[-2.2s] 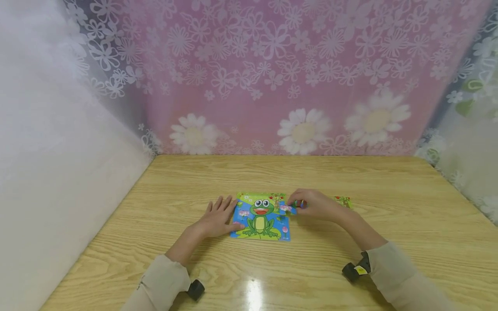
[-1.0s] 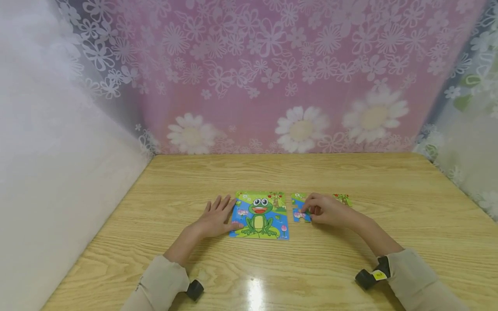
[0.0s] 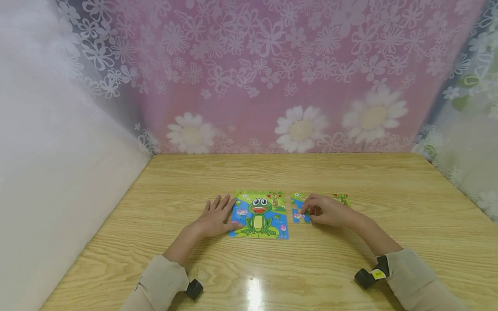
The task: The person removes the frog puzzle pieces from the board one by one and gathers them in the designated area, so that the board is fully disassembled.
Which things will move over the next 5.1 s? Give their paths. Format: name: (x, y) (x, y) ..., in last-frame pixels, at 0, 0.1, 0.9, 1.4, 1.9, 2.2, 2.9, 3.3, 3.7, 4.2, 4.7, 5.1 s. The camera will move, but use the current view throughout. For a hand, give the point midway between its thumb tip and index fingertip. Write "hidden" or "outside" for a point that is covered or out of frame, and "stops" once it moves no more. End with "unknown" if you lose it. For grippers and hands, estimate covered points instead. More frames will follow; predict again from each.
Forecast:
frog mouth puzzle piece: (259, 212) (259, 212) (259, 212) (259, 213) (259, 211) (259, 210) (270, 208) (291, 207) (308, 206) (325, 212) (326, 217) (326, 217)
right hand: (310, 216) (310, 217) (289, 210) (264, 213) (262, 213) (263, 212) (275, 207) (295, 206) (314, 206) (330, 211) (330, 218) (329, 218)

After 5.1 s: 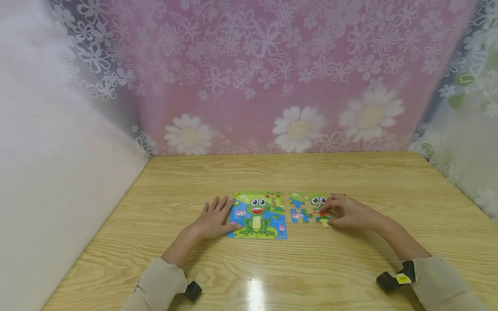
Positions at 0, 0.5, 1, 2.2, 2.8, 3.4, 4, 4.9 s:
blue and green edge puzzle piece: (275, 215) (275, 215) (275, 215) (276, 213) (276, 213) (276, 212) (290, 208) (332, 206)
right hand: (327, 218) (327, 218) (320, 212) (276, 214) (276, 213) (276, 212) (293, 207) (335, 206)

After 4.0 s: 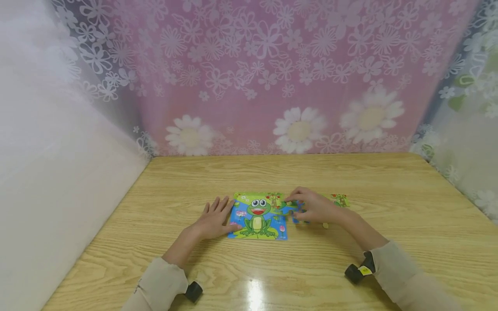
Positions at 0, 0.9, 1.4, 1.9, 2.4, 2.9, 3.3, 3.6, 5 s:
blue and green edge puzzle piece: (290, 208) (332, 207) (346, 213) (348, 218) stops
right hand: (293, 208) (336, 207) (350, 213) (351, 218) (350, 220) (350, 219) (342, 214) (323, 211) (251, 223)

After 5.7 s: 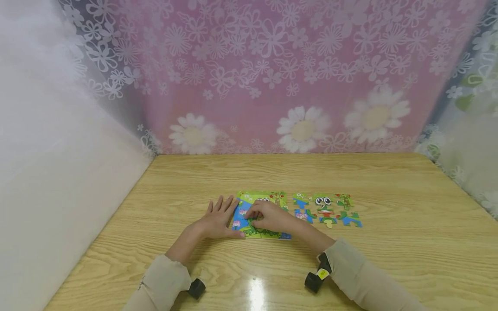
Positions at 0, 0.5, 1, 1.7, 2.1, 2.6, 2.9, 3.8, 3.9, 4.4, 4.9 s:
corner puzzle piece with lotus bud: (242, 225) (242, 224) (245, 221) (275, 215) (292, 218) (306, 228) (308, 234) (308, 234) (307, 234) (307, 238) (307, 238)
right hand: (253, 222) (254, 221) (256, 217) (284, 211) (300, 214) (315, 224) (316, 229) (315, 232) (314, 231) (289, 224) (272, 224)

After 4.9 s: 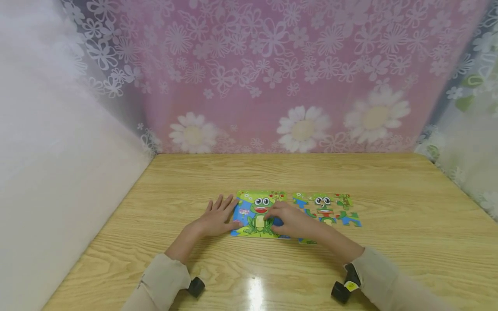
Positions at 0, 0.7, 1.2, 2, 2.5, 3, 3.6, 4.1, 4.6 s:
frog belly puzzle piece: (260, 228) (261, 226) (260, 224) (286, 219) (314, 225) (332, 230) (331, 235) stops
right hand: (272, 223) (271, 223) (272, 222) (298, 218) (326, 223) (343, 229) (342, 235) (342, 235) (330, 227)

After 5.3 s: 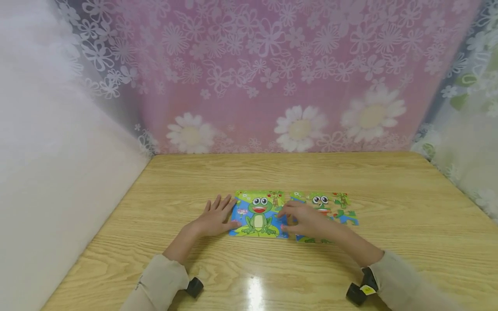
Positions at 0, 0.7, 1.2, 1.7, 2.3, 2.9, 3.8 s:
blue corner puzzle piece with lily pad: (279, 229) (279, 227) (287, 222) (316, 224) (343, 228) (356, 237) (356, 237)
right hand: (283, 225) (281, 226) (290, 221) (321, 224) (350, 230) (362, 240) (363, 241)

